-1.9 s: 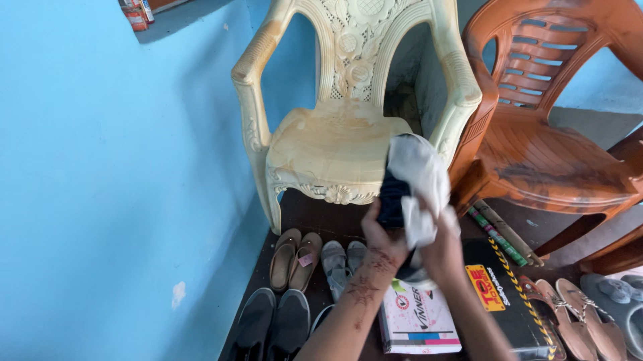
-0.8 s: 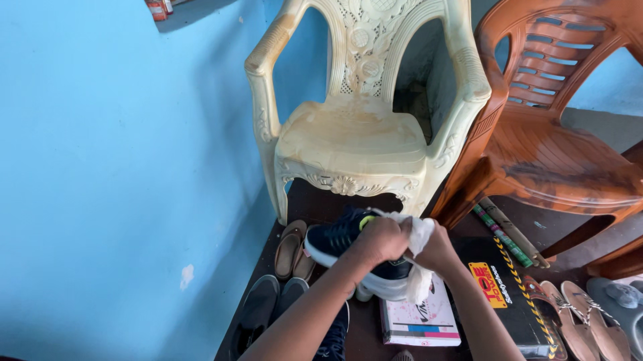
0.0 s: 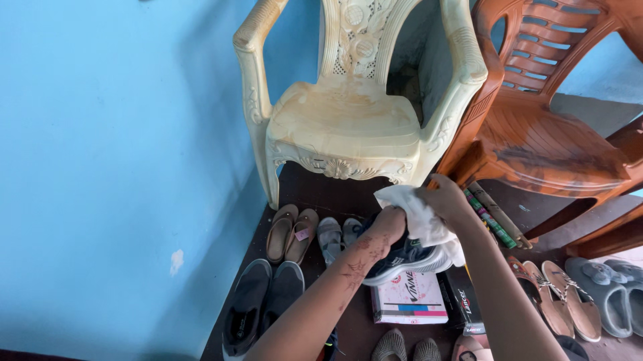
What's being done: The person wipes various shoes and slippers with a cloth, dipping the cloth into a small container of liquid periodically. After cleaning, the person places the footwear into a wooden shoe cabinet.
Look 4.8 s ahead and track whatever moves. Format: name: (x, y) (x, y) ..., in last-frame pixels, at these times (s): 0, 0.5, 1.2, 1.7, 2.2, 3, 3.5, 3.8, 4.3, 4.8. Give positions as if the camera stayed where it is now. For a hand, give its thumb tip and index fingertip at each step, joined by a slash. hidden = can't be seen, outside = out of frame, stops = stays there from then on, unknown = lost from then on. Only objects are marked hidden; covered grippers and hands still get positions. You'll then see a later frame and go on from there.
white wiping cloth: (422, 218) (400, 166) (415, 167) (420, 194) (412, 226) (409, 350) outside outside outside outside
navy lace-up sneaker: (404, 257) (410, 253) (385, 210) (365, 197) (357, 197) (356, 329) (351, 358) (356, 346) (397, 351) (397, 351)
left hand: (407, 207)/(416, 213) (392, 180)/(412, 179) (344, 166)/(356, 164) (326, 174)/(340, 172) (315, 175)/(329, 171) outside/(382, 360) outside outside outside outside
right hand: (418, 192)/(420, 186) (408, 182)/(411, 153) (394, 188)/(404, 178) (394, 196)/(410, 186) (394, 230)/(399, 221) (420, 341)/(418, 331) outside outside outside outside

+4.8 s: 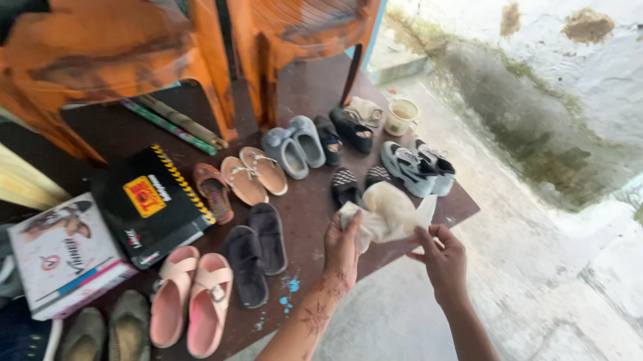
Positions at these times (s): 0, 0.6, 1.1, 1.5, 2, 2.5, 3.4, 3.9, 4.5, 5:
white wiping cloth: (387, 214) (386, 175) (351, 128) hidden hidden hidden (316, 143) (324, 139) hidden hidden
left hand: (359, 215)/(359, 212) (350, 171)/(352, 172) (346, 126)/(339, 124) (313, 157)/(312, 157) (314, 154)/(313, 145) (313, 152)/(312, 142) (314, 143)/(314, 144) (310, 133)/(313, 141) (307, 135)/(312, 144) (319, 126)/(305, 131)
right hand: (420, 227)/(415, 232) (428, 163)/(431, 156) (357, 131)/(354, 129) (317, 168)/(315, 167) (322, 170)/(318, 168) (319, 168)/(316, 167) (318, 138)/(314, 137) (316, 137)/(316, 142) (318, 132)/(318, 145) (320, 135)/(312, 138)

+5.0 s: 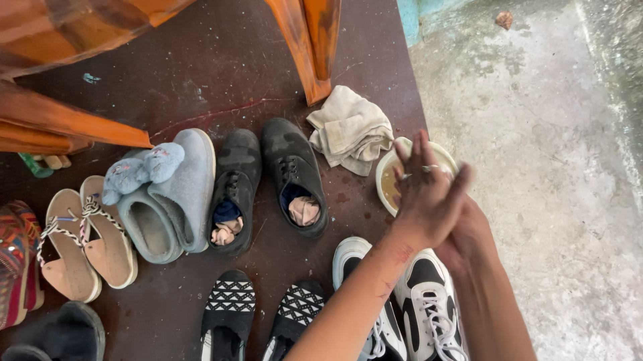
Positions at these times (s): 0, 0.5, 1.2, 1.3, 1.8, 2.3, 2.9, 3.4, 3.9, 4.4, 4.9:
white wiping cloth: hidden (454, 147) hidden hidden hidden (446, 136) (495, 141) (412, 294) outside outside outside
left hand: (463, 167)/(419, 132) (451, 181)/(412, 131) (425, 159)/(408, 138) (422, 155)/(407, 135) (393, 147)/(394, 135) (405, 138)/(406, 124) (491, 139)/(486, 122) outside/(79, 310) unknown
right hand: (448, 175)/(423, 159) (443, 140)/(434, 157) (506, 69)/(499, 127) (476, 92)/(470, 126) (435, 115)/(431, 143) (433, 139)/(436, 141) (548, 104)/(517, 81) (463, 249)/(397, 244) unknown

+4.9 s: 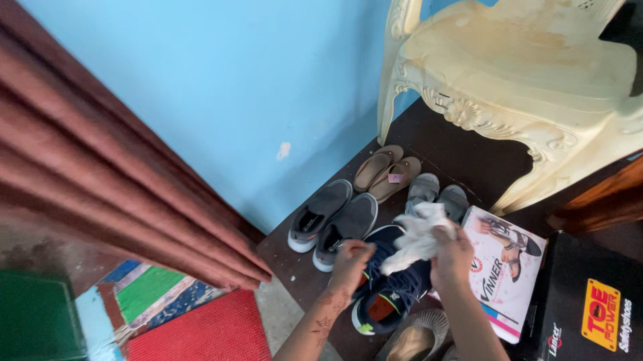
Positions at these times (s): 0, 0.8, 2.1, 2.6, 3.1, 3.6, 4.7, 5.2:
white wiping cloth: (417, 237) (441, 216) (507, 132) (498, 128) (486, 121) (470, 162) (427, 171) (466, 243)
grey slip-on shoe: (347, 230) (414, 221) (445, 145) (446, 121) (451, 113) (431, 108) (384, 153) (384, 201)
left hand: (372, 247)/(367, 248) (401, 220)/(418, 235) (479, 184)/(487, 160) (450, 134)/(473, 150) (425, 117)/(443, 117) (416, 125)/(436, 117) (395, 175)/(396, 177) (377, 216)/(385, 217)
right hand: (428, 229)/(426, 220) (446, 212)/(449, 203) (477, 161)/(469, 131) (495, 163)/(492, 132) (480, 155)/(499, 120) (457, 168)/(473, 149) (438, 203)/(426, 200) (494, 217)/(485, 215)

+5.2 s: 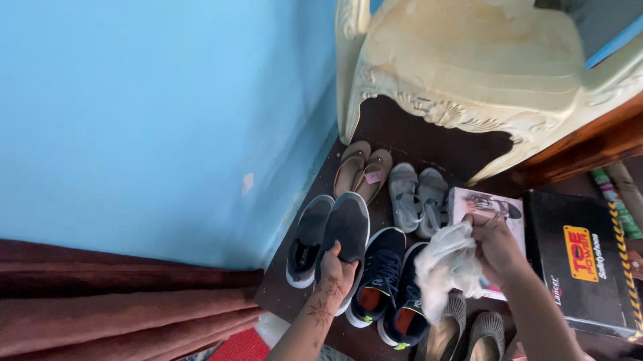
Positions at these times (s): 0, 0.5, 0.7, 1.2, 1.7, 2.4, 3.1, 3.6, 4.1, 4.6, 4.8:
white wiping cloth: (445, 266) (407, 284) (401, 284) (383, 261) (371, 209) (464, 176) (396, 189) (450, 143) (508, 116) (439, 187) (446, 163)
grey slip-on shoe: (345, 246) (333, 246) (328, 243) (287, 317) stops
grey slip-on shoe: (308, 241) (308, 241) (308, 241) (321, 214) (323, 168) (356, 216) (324, 258) (411, 210) (455, 231) (461, 182) (457, 140)
left hand: (333, 240)/(342, 236) (335, 261)/(338, 267) (335, 268)/(334, 273) (321, 234)/(327, 248) (359, 213)/(368, 223) (416, 235)/(414, 233) (391, 229)/(391, 218) (374, 188)/(407, 170) (367, 159)/(435, 163) (369, 121)/(423, 124) (413, 86)/(456, 97)
right hand: (467, 228)/(460, 230) (435, 265)/(427, 262) (428, 267)/(421, 263) (408, 248)/(399, 239) (382, 216)/(391, 195) (454, 188)/(447, 167) (348, 223)/(333, 210) (443, 171)/(438, 157) (530, 128)/(527, 125) (360, 232)/(455, 187) (370, 215)/(467, 165)

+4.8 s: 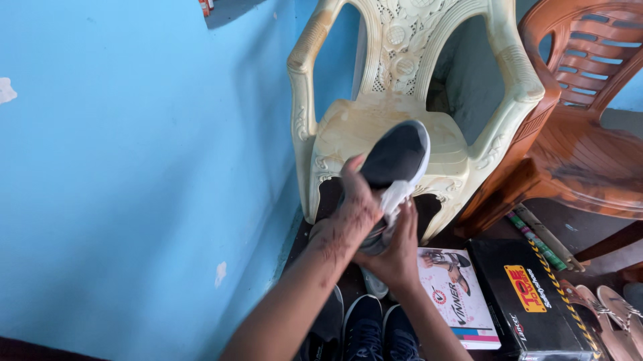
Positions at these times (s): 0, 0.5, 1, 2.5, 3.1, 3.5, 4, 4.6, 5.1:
white wiping cloth: (395, 200) (415, 163) (369, 236) (371, 166) (390, 253) (370, 166) (299, 227) (388, 269) (409, 279)
grey slip-on shoe: (390, 175) (385, 159) (364, 170) (328, 216) (354, 198) (323, 222) (344, 223) (320, 262) (339, 307)
left hand: (363, 155)/(394, 159) (439, 163)/(399, 186) (346, 155)/(367, 169) (314, 209)/(333, 205) (344, 225)/(337, 205) (319, 260)/(328, 242) (327, 262)/(332, 253) (326, 291)/(326, 276) (351, 333)/(349, 326)
right hand: (352, 248)/(408, 198) (380, 211)/(409, 163) (385, 263)/(377, 236) (378, 196)/(375, 180) (394, 231)/(385, 238) (367, 202)/(365, 189) (341, 234)/(316, 217) (402, 276)/(387, 264) (427, 289)/(417, 273)

